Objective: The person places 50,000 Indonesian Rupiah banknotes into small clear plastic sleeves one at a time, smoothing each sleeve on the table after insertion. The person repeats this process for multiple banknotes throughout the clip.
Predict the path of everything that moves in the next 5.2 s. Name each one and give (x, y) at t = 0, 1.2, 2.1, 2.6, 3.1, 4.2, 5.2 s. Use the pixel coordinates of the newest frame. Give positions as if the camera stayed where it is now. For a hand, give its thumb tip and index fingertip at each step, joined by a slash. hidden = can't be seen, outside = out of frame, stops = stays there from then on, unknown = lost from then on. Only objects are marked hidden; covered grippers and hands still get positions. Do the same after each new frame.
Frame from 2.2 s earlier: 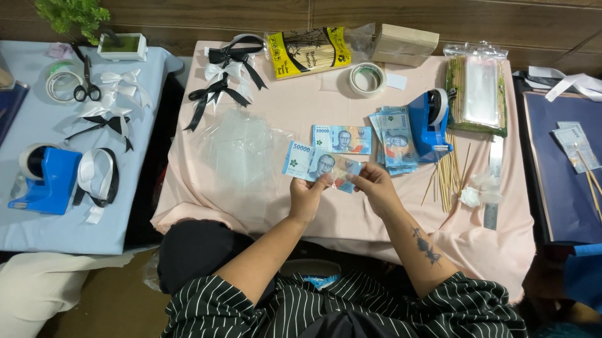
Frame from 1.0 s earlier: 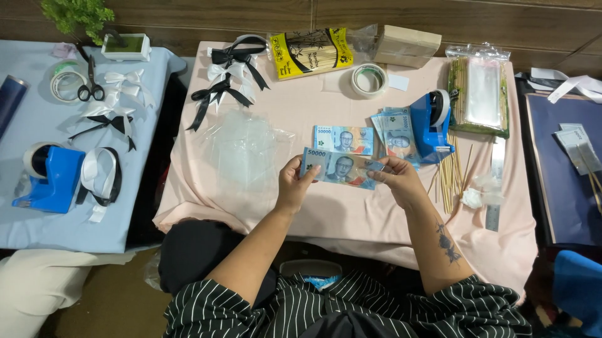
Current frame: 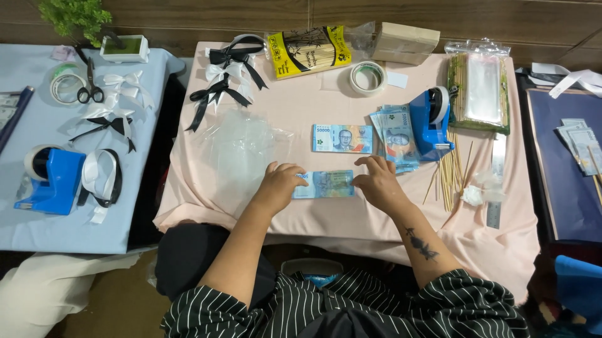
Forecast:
blue 50,000 rupiah banknote in clear sleeve: (323, 184) (321, 185) (324, 185) (330, 187) (337, 182) (330, 191) (330, 188)
left hand: (286, 189)/(305, 187) (332, 198)/(340, 187) (333, 197)/(343, 180) (333, 202)/(340, 176) (336, 184)/(334, 172) (330, 206)/(331, 179) (327, 204)/(329, 176)
right hand: (357, 184)/(356, 185) (355, 187)/(352, 184) (351, 188)/(348, 186) (352, 202)/(347, 186) (352, 182)/(354, 170) (317, 212)/(336, 173) (326, 203)/(336, 170)

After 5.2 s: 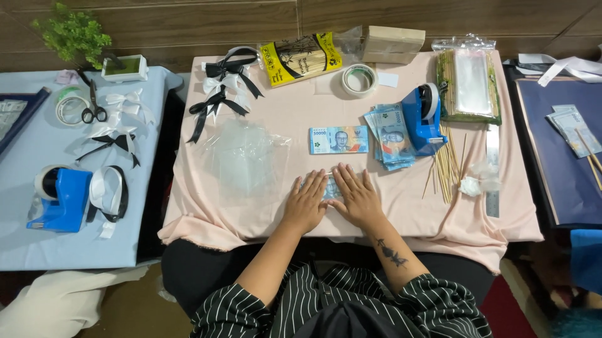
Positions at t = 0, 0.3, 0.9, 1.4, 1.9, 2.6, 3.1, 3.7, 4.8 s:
blue 50,000 rupiah banknote in clear sleeve: (329, 188) (329, 187) (328, 187) (330, 187) (333, 191) (393, 137) (391, 130) stops
clear plastic sleeve: hidden hidden hidden hidden hidden hidden hidden (236, 161) (243, 141)
left hand: (327, 204)/(327, 177) (325, 202)/(324, 177) (318, 201)/(316, 177) (318, 200)/(317, 177) (317, 200)/(319, 176) (321, 204)/(315, 175) (313, 202)/(314, 187) (221, 147)/(216, 145) (240, 132)/(238, 111)
right hand: (326, 203)/(333, 170) (325, 203)/(333, 170) (337, 188)/(352, 165) (347, 178)/(357, 164) (358, 186)/(358, 179) (402, 159)/(405, 150) (366, 181)/(369, 179) (367, 183)/(369, 180) (371, 180)/(371, 178)

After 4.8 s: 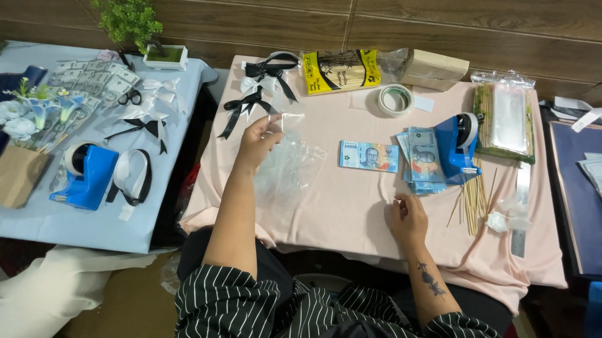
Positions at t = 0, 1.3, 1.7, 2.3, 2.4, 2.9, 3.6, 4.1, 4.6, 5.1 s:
clear plastic sleeve: (280, 146) (329, 197) (331, 198) (335, 200) (334, 200) (335, 198) (337, 195) (342, 197) stops
left hand: (280, 136)/(280, 115) (344, 194)/(348, 166) (349, 193)/(347, 175) (352, 195)/(353, 191) (352, 198)/(354, 194) (339, 195)/(340, 189) (324, 190)/(327, 187) (332, 202)/(334, 199) (329, 202)/(333, 190) (346, 212)/(349, 181)
right hand: (398, 202)/(398, 200) (345, 198)/(344, 190) (348, 202)/(353, 195) (351, 193)/(359, 192) (354, 193)/(359, 194) (366, 196)/(366, 197) (368, 191)/(366, 192) (358, 195)/(370, 192) (371, 196)/(374, 192) (369, 196)/(373, 185)

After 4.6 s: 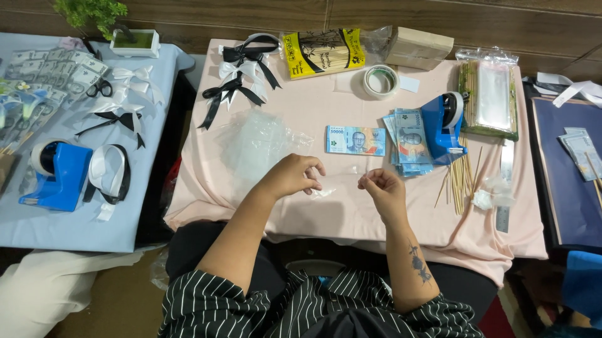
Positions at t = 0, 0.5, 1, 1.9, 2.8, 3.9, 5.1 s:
clear plastic sleeve: (331, 183) (333, 184) (320, 197) (300, 171) (301, 177) (300, 178) (299, 189)
blue 50,000 rupiah banknote: (356, 140) (356, 140) (356, 140) (356, 146) (365, 184) (368, 182) (361, 193)
left hand: (319, 190)/(322, 178) (336, 200)/(338, 168) (334, 192)/(346, 174) (318, 167)/(321, 158) (324, 173)/(326, 161) (323, 176)/(326, 166) (320, 185)/(322, 184)
right hand: (361, 182)/(364, 177) (359, 182)/(363, 170) (361, 178)/(354, 168) (355, 175)/(355, 159) (373, 192)/(390, 159) (385, 189)/(386, 181) (379, 194)/(376, 187)

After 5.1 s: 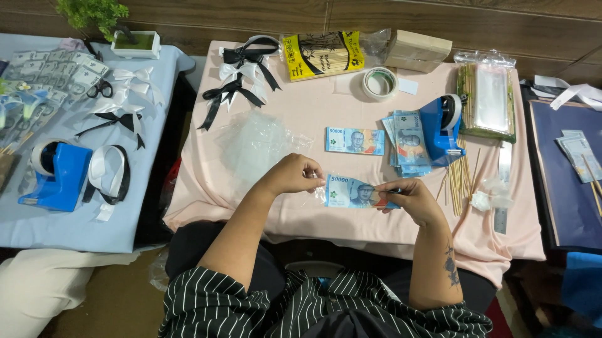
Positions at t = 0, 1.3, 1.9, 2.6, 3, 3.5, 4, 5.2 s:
clear plastic sleeve: (300, 189) (312, 189) (328, 144) (320, 147) (322, 147) (325, 150) (331, 159) (323, 155)
blue 50,000 rupiah banknote: (361, 193) (347, 190) (349, 155) (337, 159) (332, 155) (331, 154) (334, 161) (325, 155)
left hand: (321, 185)/(322, 184) (323, 191)/(322, 175) (331, 153)/(325, 153) (330, 157)/(296, 126) (336, 156)/(310, 132) (338, 162)/(318, 144) (340, 165)/(316, 134) (330, 158)/(316, 148)
right hand: (379, 195)/(376, 187) (365, 193)/(362, 181) (362, 172)/(366, 167) (356, 173)/(361, 164) (356, 176)/(359, 174) (354, 176)/(368, 168) (354, 169)/(350, 163) (344, 174)/(346, 173)

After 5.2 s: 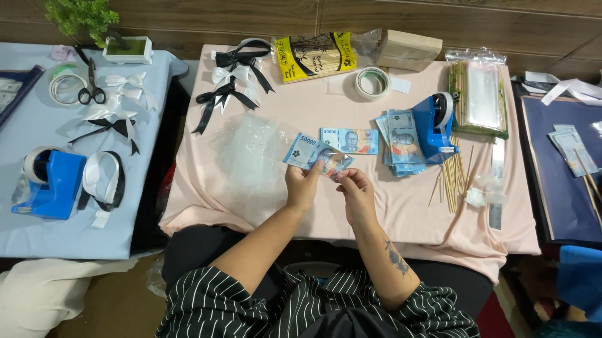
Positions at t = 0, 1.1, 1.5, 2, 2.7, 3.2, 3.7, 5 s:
clear plastic sleeve: (317, 157) (321, 158) (325, 161) (323, 157) (342, 164) (341, 174) (337, 186) (339, 185)
blue 50,000 rupiah banknote: (319, 157) (323, 159) (325, 162) (323, 157) (342, 164) (340, 173) (336, 186) (337, 184)
left hand: (323, 160)/(310, 150) (326, 162)/(315, 152) (332, 162)/(319, 158) (333, 164)/(321, 158) (313, 151)/(309, 139) (315, 166)/(316, 158) (304, 188)/(310, 190) (307, 188)/(306, 192)
right hand: (338, 176)/(340, 174) (348, 176)/(346, 169) (349, 180)/(351, 174) (345, 179)/(350, 176) (365, 172)/(373, 172) (392, 177)/(380, 171) (368, 193)/(365, 191) (377, 191)/(375, 182)

